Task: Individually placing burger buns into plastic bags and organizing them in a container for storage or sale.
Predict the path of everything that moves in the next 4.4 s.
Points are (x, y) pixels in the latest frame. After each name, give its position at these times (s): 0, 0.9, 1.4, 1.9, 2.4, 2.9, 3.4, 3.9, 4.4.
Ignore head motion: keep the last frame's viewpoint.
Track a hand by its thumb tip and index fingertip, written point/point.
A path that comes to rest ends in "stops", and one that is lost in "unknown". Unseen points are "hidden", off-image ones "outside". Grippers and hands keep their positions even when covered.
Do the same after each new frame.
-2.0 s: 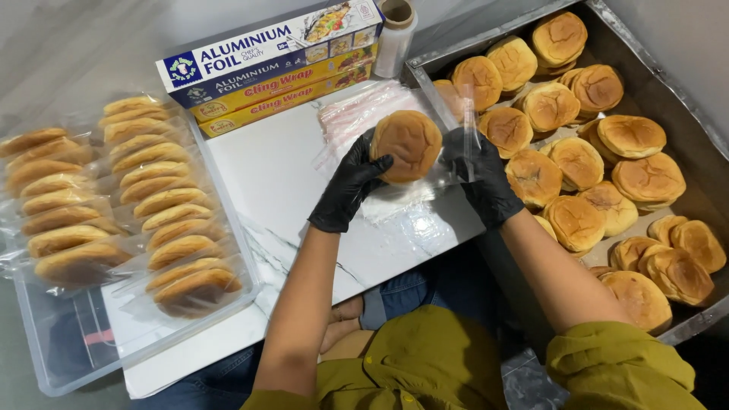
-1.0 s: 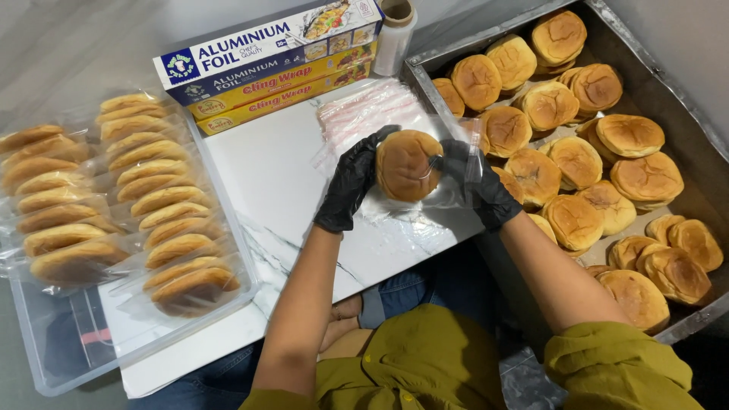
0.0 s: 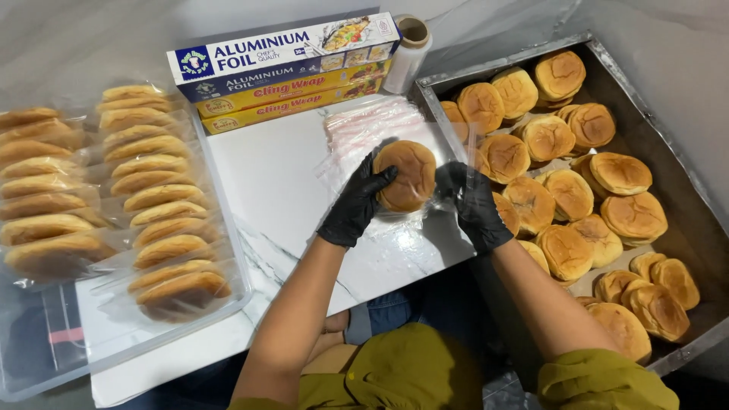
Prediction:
golden burger bun: (404, 175) (417, 177) (422, 174) (421, 173) (410, 171) (403, 169) (379, 151) (381, 154) (412, 173)
clear plastic bag: (421, 170) (432, 176) (436, 177) (436, 174) (427, 171) (423, 169) (401, 146) (397, 144) (421, 160)
left hand: (396, 166)/(393, 140) (421, 191)/(410, 148) (430, 193)/(425, 150) (417, 197)/(414, 165) (414, 188)/(410, 162) (404, 178)/(402, 161) (381, 162)/(378, 143) (368, 153)/(366, 135) (398, 162)/(407, 152)
right hand: (430, 197)/(435, 175) (433, 191)/(434, 161) (472, 191)/(466, 171) (507, 253)/(495, 238) (473, 175)/(454, 171) (474, 155)/(449, 157) (441, 167)/(445, 153) (448, 167)/(450, 157) (462, 153)/(465, 156)

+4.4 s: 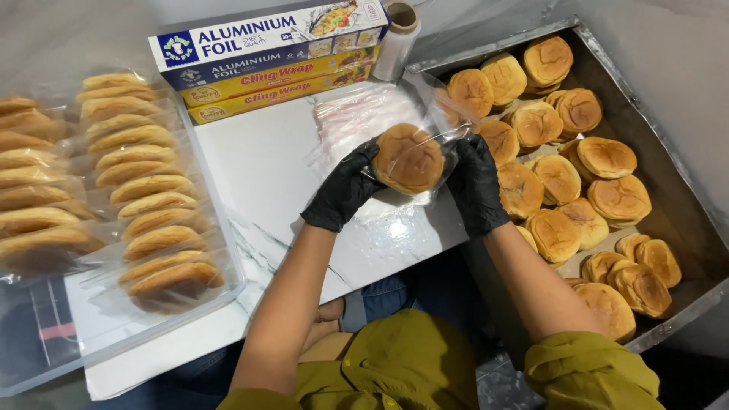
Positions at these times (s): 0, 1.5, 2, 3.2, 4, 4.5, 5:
golden burger bun: (408, 158) (415, 167) (418, 162) (411, 161) (412, 166) (404, 170) (390, 164)
clear plastic bag: (417, 146) (417, 153) (418, 148) (410, 152) (410, 156) (405, 161) (389, 154)
left hand: (394, 147)/(402, 138) (386, 140)/(386, 132) (369, 148)/(380, 145) (402, 150)/(390, 127) (405, 155)/(396, 132) (407, 162)/(398, 136) (390, 149)/(383, 129)
right hand: (458, 137)/(461, 140) (443, 127)/(439, 130) (450, 128)/(446, 125) (445, 147)/(450, 148) (451, 143)/(454, 148) (435, 145)/(446, 140) (420, 126)/(419, 127)

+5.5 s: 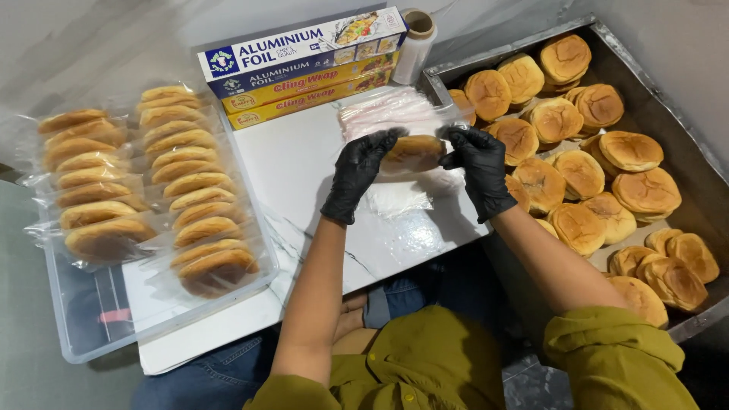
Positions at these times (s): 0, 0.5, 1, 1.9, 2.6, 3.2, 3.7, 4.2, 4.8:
golden burger bun: (411, 153) (416, 136) (412, 138) (409, 151) (408, 149) (420, 149) (416, 151) (411, 152) (409, 152)
clear plastic bag: (411, 150) (416, 136) (412, 137) (409, 149) (408, 148) (418, 149) (416, 150) (411, 150) (407, 151)
left hand: (401, 135)/(405, 128) (393, 132)/(391, 127) (387, 128)/(382, 128) (379, 127)/(374, 127) (372, 135)/(367, 123) (408, 152)/(416, 139) (402, 152)/(405, 137) (400, 153)/(405, 139) (379, 128)/(356, 96)
right hand: (448, 132)/(450, 127) (452, 129)/(452, 127) (449, 131)/(451, 130) (451, 131)/(455, 139) (443, 147)/(452, 132) (451, 139)/(456, 130) (448, 139)/(453, 120) (409, 175)/(416, 143) (423, 165)/(418, 145)

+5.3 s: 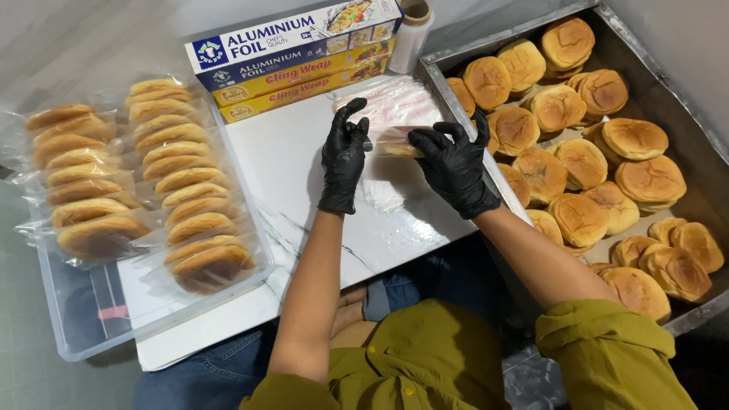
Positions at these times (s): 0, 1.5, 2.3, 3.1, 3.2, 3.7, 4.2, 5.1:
golden burger bun: (403, 143) (404, 168) (413, 156) (375, 135) (378, 137) (369, 128) (387, 135) (395, 136)
clear plastic bag: (402, 142) (404, 168) (413, 156) (375, 135) (378, 137) (369, 128) (387, 135) (395, 136)
left hand: (366, 115)/(362, 100) (376, 117)/(365, 102) (374, 122)/(364, 102) (352, 119)/(375, 118) (356, 118)/(380, 118) (348, 121)/(360, 111) (372, 130)/(374, 118) (371, 126)/(386, 120)
right hand: (417, 152)/(411, 137) (402, 168)/(413, 144) (412, 150)/(423, 132) (436, 150)/(441, 108) (429, 149)/(436, 110) (446, 125)/(453, 114) (434, 131)/(441, 130) (433, 134)/(442, 127)

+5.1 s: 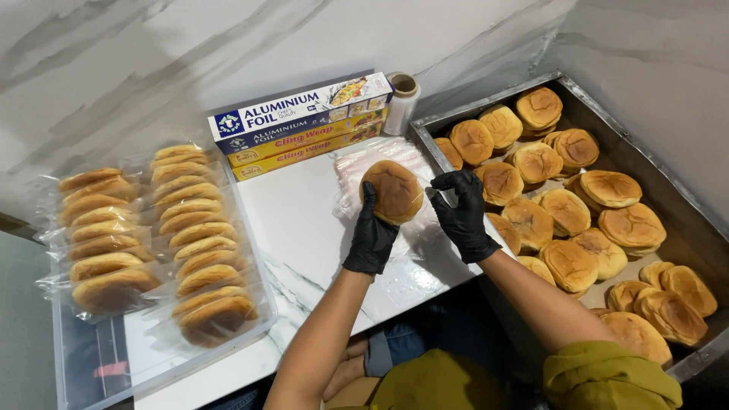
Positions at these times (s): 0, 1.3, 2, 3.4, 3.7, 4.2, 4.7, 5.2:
golden burger bun: (392, 191) (387, 188) (396, 198) (370, 184) (374, 187) (379, 187) (377, 189) (391, 197)
clear plastic bag: (392, 191) (387, 188) (396, 198) (370, 184) (374, 187) (379, 187) (377, 189) (391, 197)
left hand: (370, 182)/(383, 177) (371, 180)/(374, 172) (390, 182)/(386, 177) (356, 175)/(361, 170) (359, 178)/(367, 172) (363, 181)/(369, 171) (370, 181)/(369, 175) (391, 185)/(388, 182)
right hand: (426, 189)/(434, 183) (444, 177)/(439, 191) (413, 201)/(420, 175) (427, 197)/(430, 174) (416, 197)/(424, 177) (422, 189)/(419, 182) (423, 187)/(423, 175) (392, 209)/(407, 182)

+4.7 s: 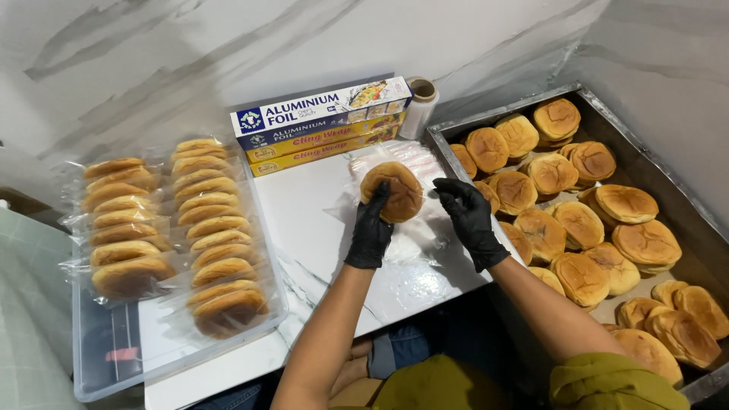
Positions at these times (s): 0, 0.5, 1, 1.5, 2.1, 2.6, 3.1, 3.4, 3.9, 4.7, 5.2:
golden burger bun: (392, 191) (406, 200) (386, 189) (402, 195) (415, 213) (413, 226) (410, 231) (412, 230) (424, 199) (388, 181) (405, 191)
clear plastic bag: (392, 191) (406, 200) (386, 189) (402, 195) (415, 213) (413, 227) (410, 232) (412, 230) (424, 198) (388, 179) (405, 191)
left hand: (385, 182)/(385, 176) (406, 188)/(403, 184) (380, 180)/(386, 177) (404, 186)/(401, 180) (396, 178)/(395, 174) (392, 190)/(390, 167) (409, 191)/(404, 184) (398, 182)/(395, 179) (396, 186)/(402, 173) (387, 183)/(386, 173) (405, 190)/(404, 177)
right hand: (438, 192)/(438, 179) (406, 212)/(422, 186) (430, 200)/(430, 198) (432, 200)/(438, 183) (412, 221)/(422, 205) (413, 233)/(417, 214) (412, 238)/(414, 219) (411, 236)/(411, 217) (416, 193)/(421, 185) (440, 191)/(437, 188) (436, 191)/(436, 182)

